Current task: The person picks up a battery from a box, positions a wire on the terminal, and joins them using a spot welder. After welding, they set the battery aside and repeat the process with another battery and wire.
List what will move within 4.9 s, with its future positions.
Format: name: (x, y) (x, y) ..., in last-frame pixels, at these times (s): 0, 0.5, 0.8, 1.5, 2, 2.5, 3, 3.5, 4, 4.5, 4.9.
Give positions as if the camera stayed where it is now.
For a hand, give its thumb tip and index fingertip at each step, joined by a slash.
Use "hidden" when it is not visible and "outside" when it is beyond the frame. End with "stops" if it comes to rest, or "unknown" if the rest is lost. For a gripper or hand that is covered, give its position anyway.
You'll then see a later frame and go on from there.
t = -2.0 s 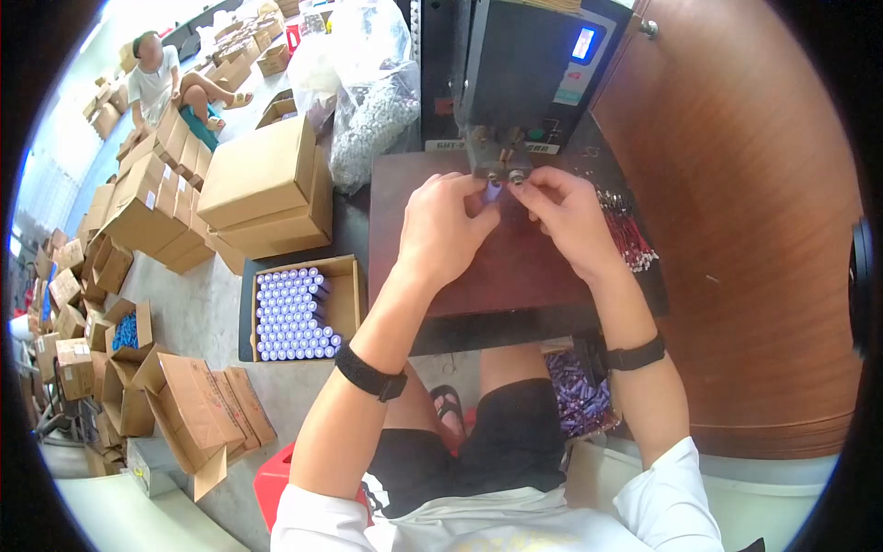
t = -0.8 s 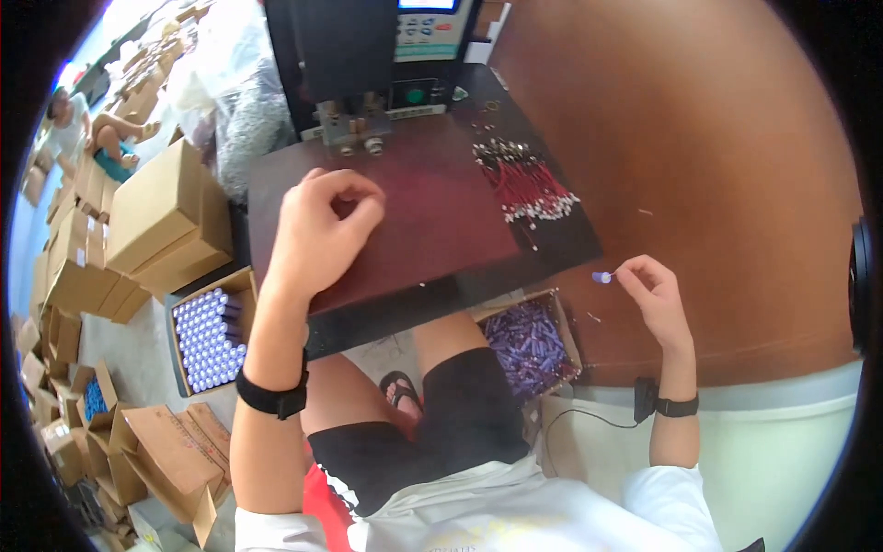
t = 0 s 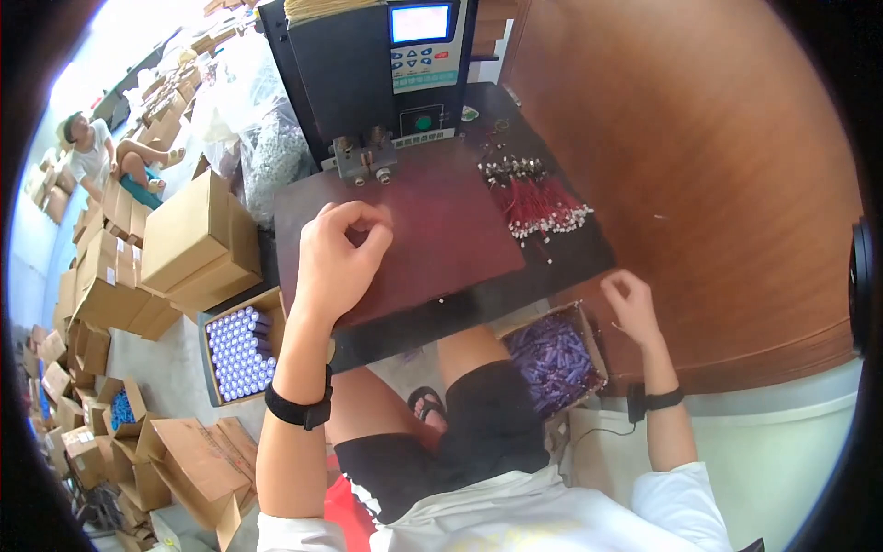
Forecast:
purple cylindrical battery: hidden hidden hidden (359, 217) (391, 190) (392, 191) (368, 194) (389, 190) (389, 190) (530, 242) hidden
red wire lead: hidden hidden hidden (468, 176) (455, 175) (457, 173) (430, 185) (424, 178) (422, 180) (553, 214) hidden
left hand: (384, 227)/(378, 221) (295, 387)/(287, 358) (298, 391)/(292, 369) (365, 229)/(355, 221) (398, 205)/(377, 201) (398, 206)/(376, 201) (383, 198)/(361, 193) (398, 203)/(376, 201) (394, 204)/(374, 202) (399, 229)/(396, 211) (410, 223)/(404, 210)
right hand: (604, 287)/(606, 288) (547, 245)/(549, 237) (575, 203)/(577, 207) (488, 171)/(485, 178) (474, 176)/(473, 178) (476, 174)/(472, 176) (454, 182)/(450, 190) (443, 181)/(439, 185) (443, 182)/(439, 187) (573, 217)/(573, 228) (620, 300)/(624, 306)

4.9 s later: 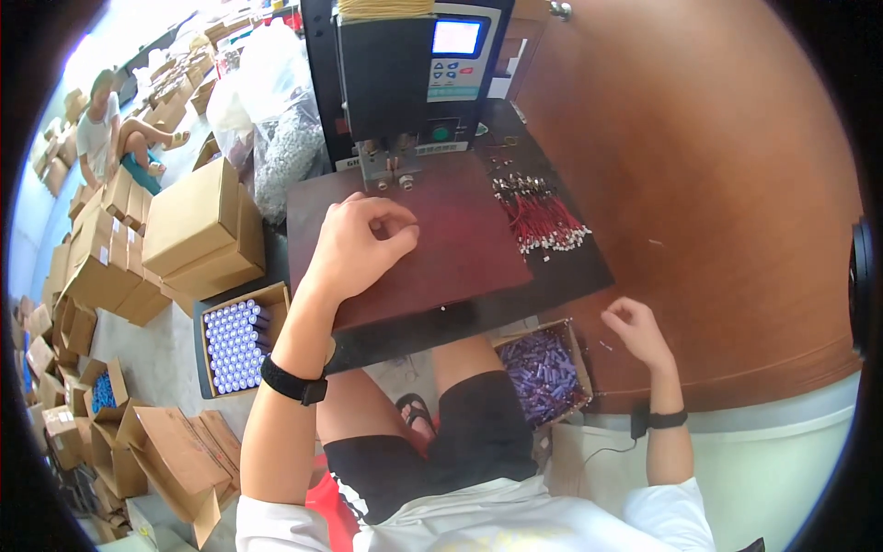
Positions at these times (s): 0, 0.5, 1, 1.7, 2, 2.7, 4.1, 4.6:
purple cylindrical battery: hidden hidden (270, 359) (373, 219) (387, 204) (387, 205) (370, 208) (377, 208)
left hand: (413, 233)/(407, 220) (286, 292)/(286, 284) (286, 363)/(276, 350) (382, 237)/(366, 224) (392, 218)/(375, 209) (392, 218)/(379, 208) (381, 215)/(363, 212) (381, 222)/(370, 210)
right hand: (604, 318)/(608, 323) (545, 255)/(550, 253) (577, 228)/(577, 226) (494, 197)/(483, 205) (494, 189)/(485, 199) (497, 187)/(488, 198) (478, 195)/(470, 207) (488, 202)/(483, 215)

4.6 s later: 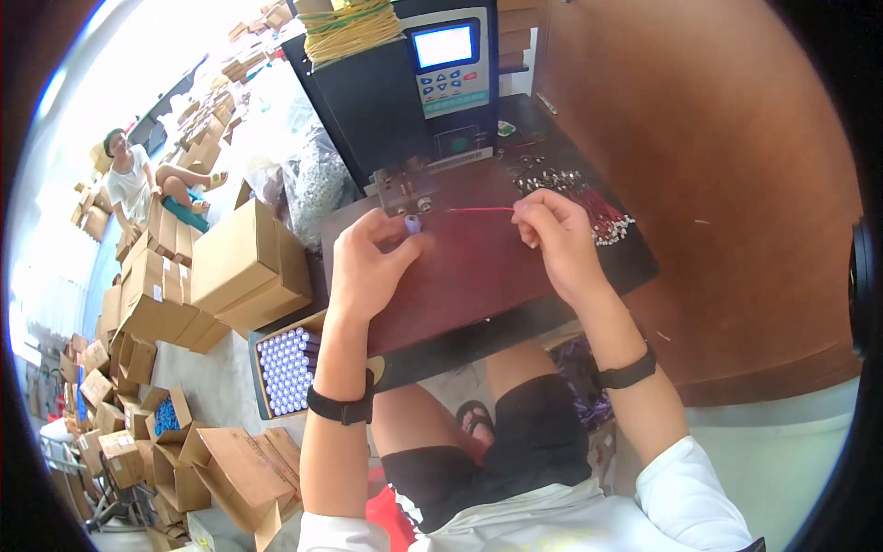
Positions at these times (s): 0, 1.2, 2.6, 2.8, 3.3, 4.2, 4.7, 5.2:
purple cylindrical battery: (413, 226) (419, 222) (431, 214) (430, 215) (426, 214) hidden hidden hidden
red wire lead: (487, 210) (480, 200) (466, 201) (463, 201) (460, 203) hidden hidden hidden
purple cylindrical battery: hidden hidden hidden hidden hidden hidden (317, 387) (331, 302)
left hand: (418, 240)/(406, 229) (422, 237)/(411, 224) (434, 232)/(417, 227) (432, 233)/(420, 229) (433, 230)/(419, 222) (436, 256)/(431, 249) (328, 381)/(323, 368) (340, 312)/(341, 293)
right hand: (520, 207)/(517, 222) (515, 202)/(504, 202) (488, 197)/(491, 202) (487, 196)/(491, 201) (483, 200)/(485, 204) (639, 310)/(641, 311) (592, 246)/(594, 240) (626, 193)/(620, 198)

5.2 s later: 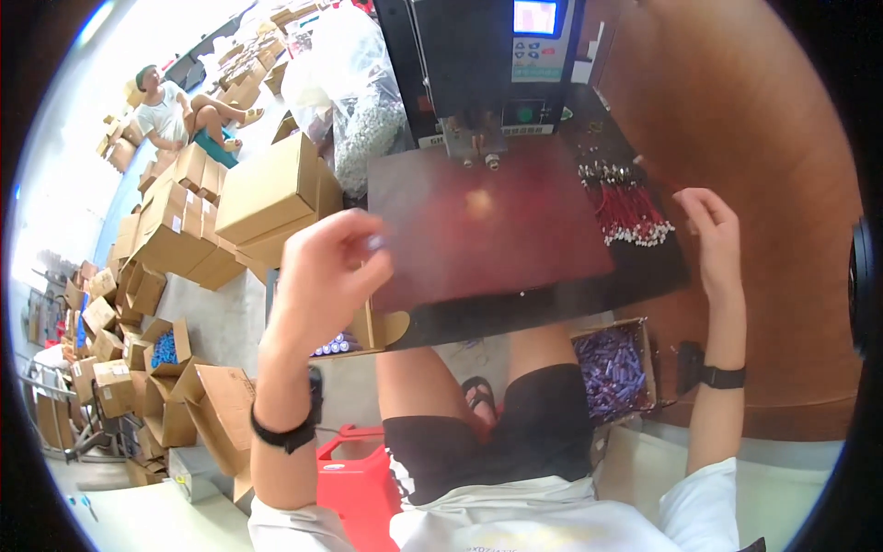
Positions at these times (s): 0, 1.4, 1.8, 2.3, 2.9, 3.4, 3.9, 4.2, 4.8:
purple cylindrical battery: (374, 244) (485, 176) (484, 177) (484, 178) (467, 181) (481, 179) (480, 175) (533, 214) hidden
red wire lead: (662, 186) (568, 172) (556, 165) (556, 164) (529, 177) (522, 174) (518, 172) (570, 200) hidden
left hand: (381, 256)/(385, 237) (486, 195)/(471, 186) (482, 197)/(473, 188) (487, 195)/(472, 182) (477, 191)/(460, 184) (489, 194)/(472, 184) (487, 192)/(472, 182) (501, 214)/(491, 190) (494, 205)/(487, 197)
right hand: (680, 198)/(673, 201) (600, 180)/(596, 187) (590, 172)/(586, 179) (589, 172)/(585, 176) (565, 180)/(557, 190) (554, 178)/(544, 187) (550, 178)/(543, 188) (603, 200)/(597, 209) (681, 312)/(685, 315)

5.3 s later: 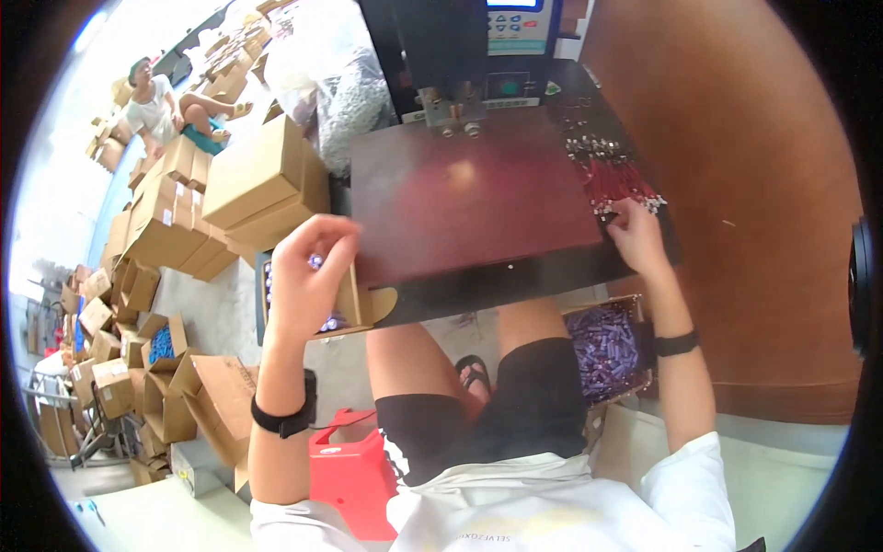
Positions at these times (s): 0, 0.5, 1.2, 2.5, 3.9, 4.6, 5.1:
purple cylindrical battery: hidden (319, 310) (431, 179) (459, 155) (461, 153) (461, 160) (505, 204)
red wire lead: hidden hidden (555, 165) (522, 136) (494, 154) (496, 166) (565, 228)
left hand: (355, 242)/(357, 233) (332, 338)/(335, 321) (438, 191)/(425, 183) (469, 168)/(455, 161) (467, 168)/(456, 159) (469, 174)/(452, 158) (494, 210)/(489, 189)
right hand: (614, 226)/(616, 207) (650, 234)/(641, 220) (591, 167)/(583, 175) (555, 136)/(546, 145) (522, 163)/(517, 173) (523, 174)/(520, 184) (599, 253)/(595, 253)

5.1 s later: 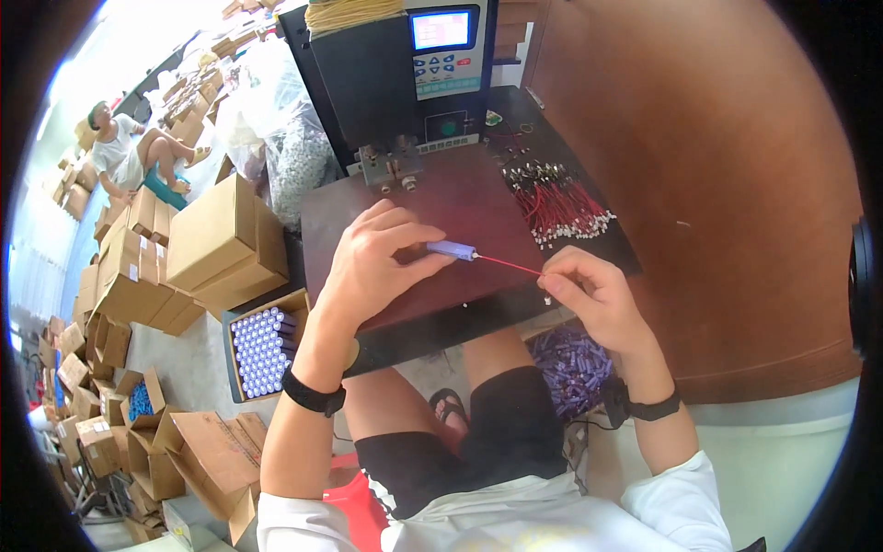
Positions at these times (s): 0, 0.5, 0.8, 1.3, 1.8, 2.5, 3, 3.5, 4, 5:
purple cylindrical battery: (451, 250) (415, 220) (400, 208) (401, 205) (415, 217) hidden hidden hidden hidden hidden
red wire lead: (512, 265) (454, 216) (432, 220) (434, 217) (452, 227) hidden hidden hidden hidden hidden
purple cylindrical battery: hidden hidden hidden hidden hidden hidden hidden (314, 336) (335, 302) (397, 211)
left hand: (441, 257)/(434, 237) (418, 235)/(405, 219) (408, 224)/(394, 213) (409, 221)/(394, 210) (422, 234)/(405, 221) (434, 239)/(419, 233) (369, 246)/(364, 240) (312, 351)/(301, 345) (306, 341)/(304, 333) (403, 224)/(395, 211)
right hand: (549, 285)/(544, 285) (483, 235)/(486, 241) (460, 235)/(465, 239) (459, 231)/(465, 236) (482, 246)/(487, 251) (599, 367)/(602, 360) (547, 245)/(549, 240) (547, 238)/(557, 234) (581, 245)/(582, 235) (510, 179)/(506, 187)

